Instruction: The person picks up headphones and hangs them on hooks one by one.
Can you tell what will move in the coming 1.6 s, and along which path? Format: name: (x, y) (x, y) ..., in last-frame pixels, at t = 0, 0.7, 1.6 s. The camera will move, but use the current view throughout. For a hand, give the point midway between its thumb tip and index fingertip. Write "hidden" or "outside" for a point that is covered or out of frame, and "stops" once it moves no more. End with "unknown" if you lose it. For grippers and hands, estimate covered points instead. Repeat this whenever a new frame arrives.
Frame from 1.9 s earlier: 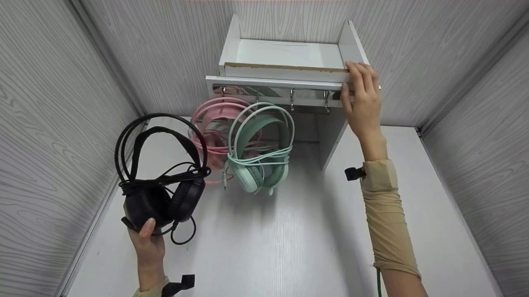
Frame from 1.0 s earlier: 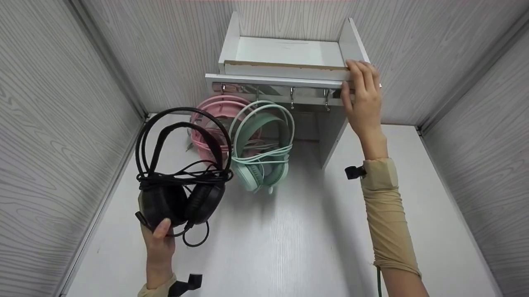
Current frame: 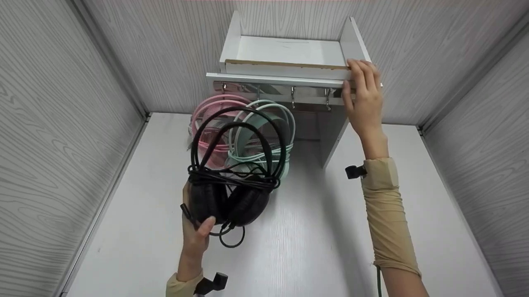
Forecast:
black headphones: (236, 173) (275, 174) (296, 164)
left hand: (202, 190) (237, 186) (264, 178)

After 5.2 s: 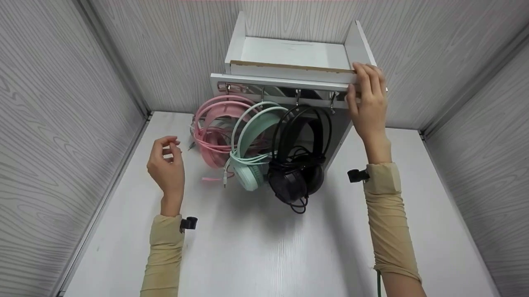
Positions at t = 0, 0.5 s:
left hand: (171, 137) (175, 127)

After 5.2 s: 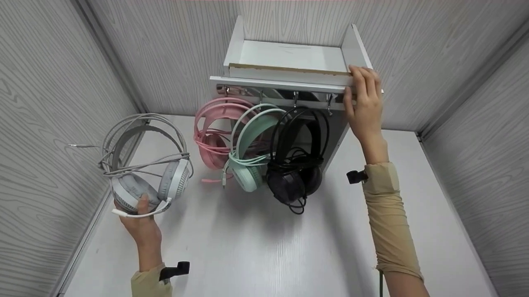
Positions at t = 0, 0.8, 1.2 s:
white and gray headphones: (147, 167) (168, 169) (206, 170)
left hand: (131, 185) (148, 196) (179, 197)

